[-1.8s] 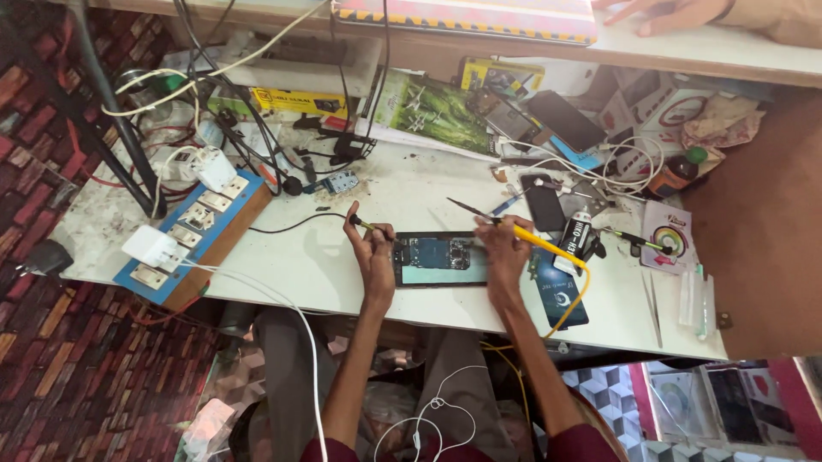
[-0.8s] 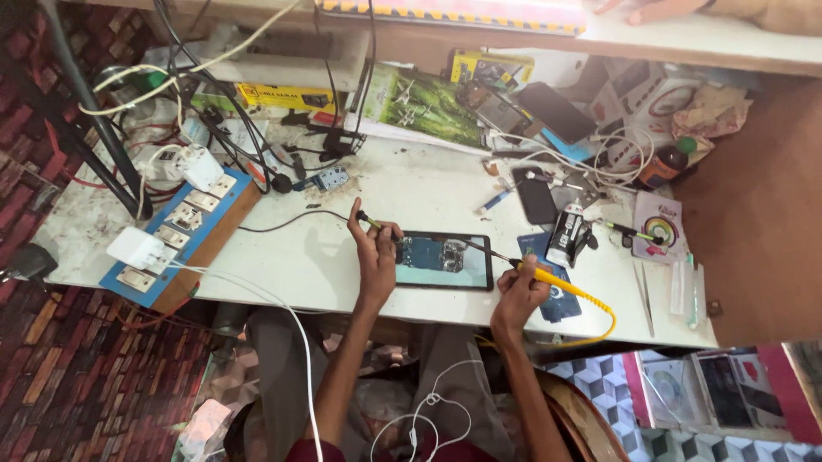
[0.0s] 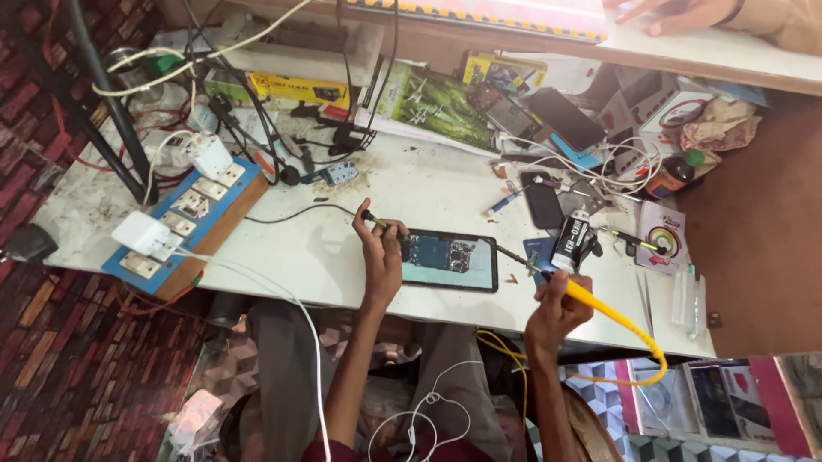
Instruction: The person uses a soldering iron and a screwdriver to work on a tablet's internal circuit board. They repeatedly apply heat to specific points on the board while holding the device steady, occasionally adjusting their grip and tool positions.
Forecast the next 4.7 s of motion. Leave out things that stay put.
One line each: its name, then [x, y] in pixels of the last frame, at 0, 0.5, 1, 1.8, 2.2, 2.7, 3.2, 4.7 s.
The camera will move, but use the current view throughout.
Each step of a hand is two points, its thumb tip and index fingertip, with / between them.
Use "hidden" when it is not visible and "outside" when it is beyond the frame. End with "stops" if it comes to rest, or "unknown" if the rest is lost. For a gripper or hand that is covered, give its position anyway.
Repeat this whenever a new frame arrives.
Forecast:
yellow soldering iron: [566, 286] [533, 276] [528, 275] [529, 277] [542, 273] [545, 271] [539, 270] [546, 273]
right hand: [563, 272]/[556, 283] [525, 257]/[525, 270] [519, 259]/[520, 272] [518, 261]/[519, 274] [536, 259]/[531, 267] [551, 256]/[539, 270] [537, 252]/[530, 265] [545, 257]/[530, 269]

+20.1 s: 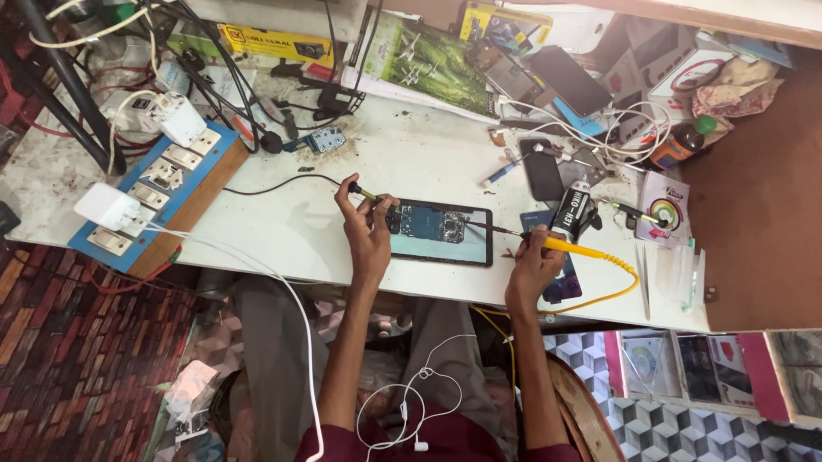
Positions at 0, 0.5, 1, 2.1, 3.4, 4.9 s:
right hand: [542, 225]/[532, 240] [545, 227]/[533, 241] [546, 227]/[535, 240] [542, 222]/[531, 233] [530, 223]/[526, 231] [524, 223]/[524, 233]

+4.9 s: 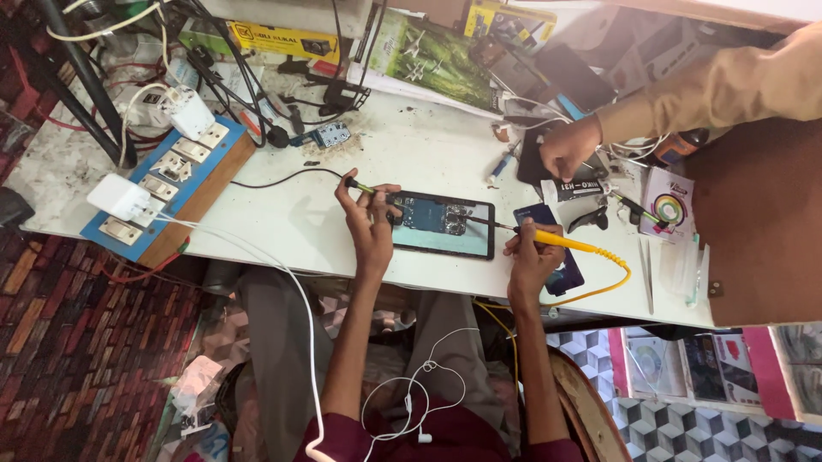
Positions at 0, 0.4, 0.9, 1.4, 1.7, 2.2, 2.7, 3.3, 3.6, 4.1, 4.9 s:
left hand: [380, 189]/[360, 169] [382, 191]/[359, 166] [379, 195]/[354, 172] [375, 199]/[350, 178] [375, 198]/[353, 177] [379, 206]/[358, 180] [384, 213]/[366, 180] [383, 206]/[364, 179] [384, 211]/[365, 179] stops

